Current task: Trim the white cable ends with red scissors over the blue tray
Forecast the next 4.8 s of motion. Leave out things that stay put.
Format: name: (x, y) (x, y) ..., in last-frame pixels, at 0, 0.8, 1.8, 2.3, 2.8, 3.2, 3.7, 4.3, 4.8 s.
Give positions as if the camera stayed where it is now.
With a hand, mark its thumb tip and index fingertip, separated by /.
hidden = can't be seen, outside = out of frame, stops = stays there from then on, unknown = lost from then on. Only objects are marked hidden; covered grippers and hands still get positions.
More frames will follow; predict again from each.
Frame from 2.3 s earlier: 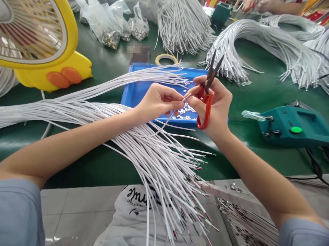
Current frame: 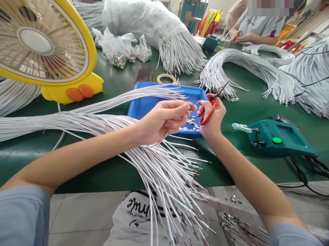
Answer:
red-handled scissors: (213, 105) (216, 104) (205, 107) (205, 107) (206, 108) (200, 109) stops
white cable: hidden (149, 89) (169, 130) (172, 133) (169, 135) stops
left hand: (194, 105)/(195, 112) (147, 94)/(141, 95) (187, 108)/(186, 113) (185, 115)/(185, 119) (187, 122)/(182, 121) (190, 120)/(182, 118) (189, 118)/(183, 117) (185, 117)/(184, 118) (183, 118)/(182, 119)
right hand: (201, 101)/(207, 96) (206, 99)/(212, 93) (193, 104)/(198, 96) (188, 109)/(193, 99) (191, 107)/(194, 101) (184, 111)/(189, 102) stops

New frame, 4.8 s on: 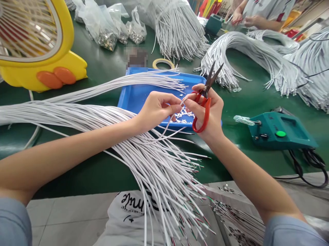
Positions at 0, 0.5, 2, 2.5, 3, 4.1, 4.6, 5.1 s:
red-handled scissors: (206, 96) (190, 105) (202, 98) (204, 98) (205, 97) (199, 104) (205, 97) (218, 92)
left hand: (184, 108)/(183, 110) (177, 96)/(178, 99) (181, 104)/(182, 107) (183, 107)/(183, 108) (182, 107)/(183, 114) (192, 114)/(175, 112) (188, 108)/(182, 113) (186, 102)/(185, 103)
right hand: (184, 100)/(192, 90) (179, 105)/(178, 96) (184, 101)/(189, 88) (184, 101)/(190, 89) (185, 100)/(191, 90) (180, 102)/(188, 94) (188, 99)/(194, 89) (202, 90)/(209, 83)

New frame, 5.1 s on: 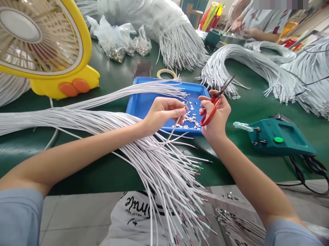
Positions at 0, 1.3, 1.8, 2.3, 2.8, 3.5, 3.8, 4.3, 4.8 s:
red-handled scissors: (216, 101) (221, 101) (203, 108) (174, 136) (169, 139) (179, 132) (210, 111) (202, 110) (209, 107)
white cable: hidden hidden (151, 80) (191, 81) (186, 52) (212, 210) (186, 144) (166, 131) (170, 132)
left hand: (188, 110)/(187, 111) (147, 93)/(143, 90) (139, 86)/(140, 88) (177, 83)/(169, 89) (175, 59)/(163, 72) (207, 86)/(196, 100) (203, 110)/(201, 124) (192, 111)/(186, 113) (194, 118)/(184, 117)
right hand: (202, 99)/(209, 93) (208, 98)/(216, 91) (189, 108)/(193, 100) (166, 135)/(164, 129) (169, 139)/(162, 134) (172, 125)/(170, 124) (194, 108)/(198, 104) (187, 109)/(193, 102) (188, 108)/(195, 102)

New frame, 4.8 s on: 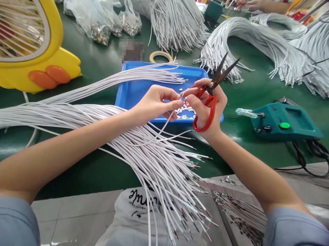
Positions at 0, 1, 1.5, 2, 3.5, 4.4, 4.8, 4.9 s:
red-handled scissors: (210, 92) (209, 92) (212, 91) (208, 92) (183, 102) (204, 89) stops
white cable: (166, 124) (161, 122) (160, 122) (160, 122) (153, 122) (159, 122) stops
left hand: (192, 106)/(181, 107) (184, 100)/(180, 100) (187, 107)/(181, 103) (188, 106)/(179, 104) (175, 93)/(176, 96) (182, 98)/(178, 101) (184, 103)/(181, 105) (185, 103)/(181, 105)
right hand: (185, 95)/(194, 86) (187, 96)/(196, 84) (189, 91)/(194, 84) (185, 96)/(194, 87) (176, 103)/(171, 91) (184, 94)/(188, 82) stops

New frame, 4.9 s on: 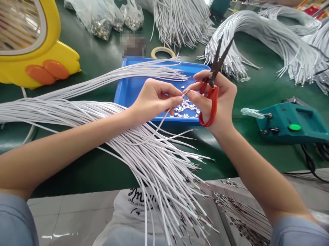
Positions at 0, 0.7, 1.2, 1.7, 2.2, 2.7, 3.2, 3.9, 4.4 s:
red-handled scissors: (211, 84) (222, 82) (208, 90) (211, 86) (221, 80) (223, 81) (219, 85) (216, 87) (215, 87)
white cable: (161, 122) (162, 122) (161, 122) (166, 123) (168, 120) (223, 170) outside (213, 227) hidden
left hand: (187, 100)/(184, 102) (188, 104)/(181, 101) (189, 106)/(177, 102) (193, 102)/(184, 106) (194, 100)/(191, 105) (234, 180)/(223, 180) (235, 236)/(222, 214) (211, 217)/(195, 206) (174, 129)/(170, 132)
right hand: (185, 91)/(193, 80) (195, 86)/(201, 75) (184, 93)/(192, 81) (188, 91)/(195, 78) (205, 78)/(209, 71) (206, 77)/(211, 71) (206, 79)/(209, 74) (202, 82)/(205, 76) (200, 83)/(204, 78)

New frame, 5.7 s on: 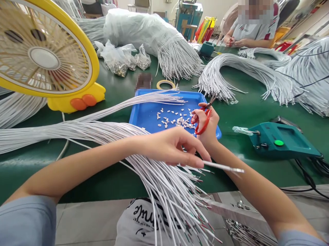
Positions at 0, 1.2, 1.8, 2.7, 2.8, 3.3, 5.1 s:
red-handled scissors: (207, 112) (204, 110) (207, 112) (197, 116) (198, 116) (189, 118) hidden
white cable: (211, 164) (169, 135) (171, 139) (171, 138) (170, 138) (165, 134) (164, 133)
left hand: (204, 163)/(205, 162) (181, 117)/(183, 118) (188, 130)/(182, 126) (183, 121)/(182, 124) (184, 119)/(182, 123) (175, 106)/(177, 111) (173, 107)/(174, 111)
right hand: (196, 109)/(199, 105) (188, 114)/(193, 105) (191, 112)/(194, 105) (181, 117)/(187, 109) (184, 116)/(188, 108) (182, 117)/(181, 109) unknown

